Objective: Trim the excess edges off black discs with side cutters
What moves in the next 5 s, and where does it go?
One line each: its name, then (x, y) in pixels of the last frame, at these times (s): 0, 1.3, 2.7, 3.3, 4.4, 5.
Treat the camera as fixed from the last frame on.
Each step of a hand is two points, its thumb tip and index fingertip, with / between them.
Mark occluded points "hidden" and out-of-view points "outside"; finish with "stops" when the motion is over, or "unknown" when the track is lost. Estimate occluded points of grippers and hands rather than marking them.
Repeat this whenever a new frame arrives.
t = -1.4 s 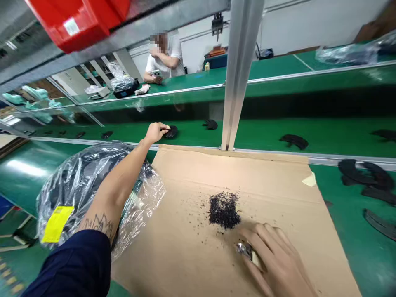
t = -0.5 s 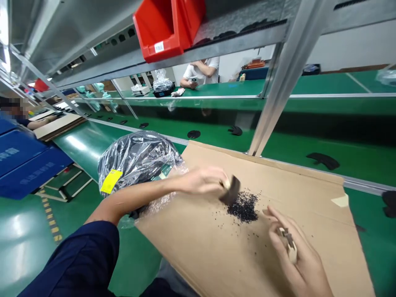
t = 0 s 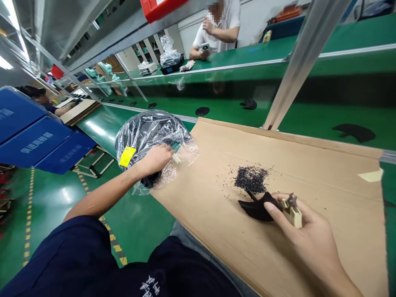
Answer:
side cutters with taped handles: (293, 210) (293, 210) (284, 214) (280, 220) (281, 227) (296, 220)
black crescent-shaped piece: (259, 207) (263, 215) (256, 210) (253, 205) (254, 208) (251, 201)
flat black disc: hidden (243, 189) (250, 202) (248, 201) (249, 204) (247, 197)
left hand: (169, 156)/(169, 159) (249, 186)/(252, 176) (256, 201)/(260, 187) (255, 207)/(259, 197) (255, 212)/(267, 204) (253, 205)/(259, 192)
right hand: (264, 200)/(264, 196) (268, 199)/(270, 204) (259, 201)/(263, 205) (258, 209)/(258, 205) (260, 214)/(257, 210) (268, 205)/(267, 203)

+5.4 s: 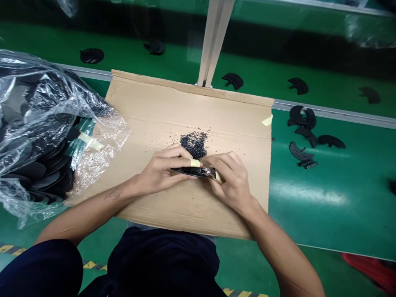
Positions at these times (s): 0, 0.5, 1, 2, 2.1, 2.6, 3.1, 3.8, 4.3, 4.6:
side cutters with taped handles: (212, 173) (211, 176) (213, 169) (212, 176) (212, 177) (210, 170) (212, 165) (230, 176) (210, 172) (210, 172)
black crescent-shaped piece: (191, 172) (196, 178) (190, 177) (195, 178) (195, 179) (194, 180) (189, 167) (194, 167) (198, 179) (199, 183)
flat black disc: (187, 170) (192, 177) (187, 174) (191, 176) (192, 177) (190, 178) (186, 166) (190, 166) (194, 175) (192, 177)
left hand: (196, 175)/(204, 165) (196, 178)/(203, 173) (195, 175)/(204, 167) (196, 179)/(205, 170) (197, 180)/(205, 172) (196, 177)/(204, 173) (193, 164)/(197, 161) (192, 166)/(198, 159) (192, 170)/(200, 169) (191, 172)/(199, 173)
right hand: (208, 168)/(199, 162) (210, 166)/(203, 165) (213, 161)/(207, 162) (210, 167)/(205, 164) (209, 167)/(205, 166) (213, 162)/(208, 162) (207, 162)/(208, 159) (214, 168)/(210, 168) (209, 166)/(203, 165) (209, 167)/(204, 165)

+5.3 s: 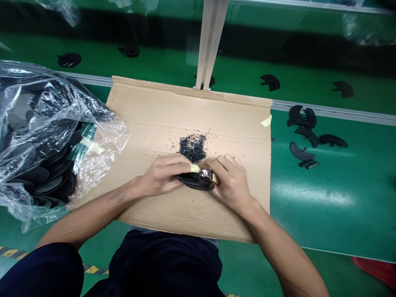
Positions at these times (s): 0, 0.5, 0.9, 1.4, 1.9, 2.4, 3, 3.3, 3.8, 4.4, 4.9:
right hand: (210, 169)/(203, 166) (209, 170)/(202, 167) (209, 171)/(202, 166) (210, 170)/(201, 165) (208, 170)/(201, 167) (209, 169)/(202, 166) (204, 175)/(196, 170) stops

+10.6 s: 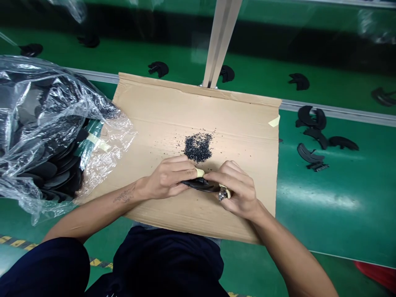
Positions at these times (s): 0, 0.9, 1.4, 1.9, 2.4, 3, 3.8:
side cutters with taped handles: (224, 193) (231, 187) (232, 192) (214, 178) (212, 180) (210, 182) (221, 178)
black crescent-shaped piece: (202, 186) (202, 176) (202, 182) (204, 186) (204, 188) (204, 190) (199, 176)
flat black disc: (197, 183) (197, 172) (198, 178) (200, 182) (200, 184) (200, 187) (195, 173)
left hand: (197, 178)/(205, 178) (204, 174)/(209, 165) (201, 173)/(212, 170) (199, 177)/(204, 176) (198, 179)/(205, 180) (198, 182)/(206, 181) (201, 177)/(201, 168)
right hand: (212, 184)/(200, 175) (212, 177)/(211, 175) (216, 182)/(211, 181) (216, 170)/(207, 168) (216, 171)/(211, 176) (216, 172)/(212, 179) (213, 173)/(206, 172)

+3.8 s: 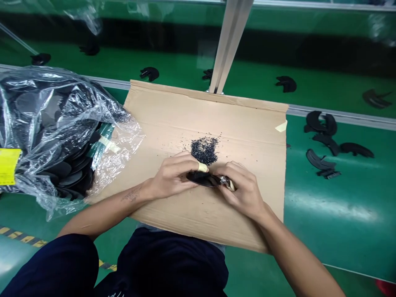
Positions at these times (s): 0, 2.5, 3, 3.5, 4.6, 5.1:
side cutters with taped handles: (226, 182) hidden hidden (261, 144) (196, 180) (211, 166)
black crescent-shaped piece: (204, 180) (113, 67) stops
flat black disc: (200, 177) (111, 65) stops
black crescent-shaped piece: (90, 49) hidden hidden outside hidden hidden

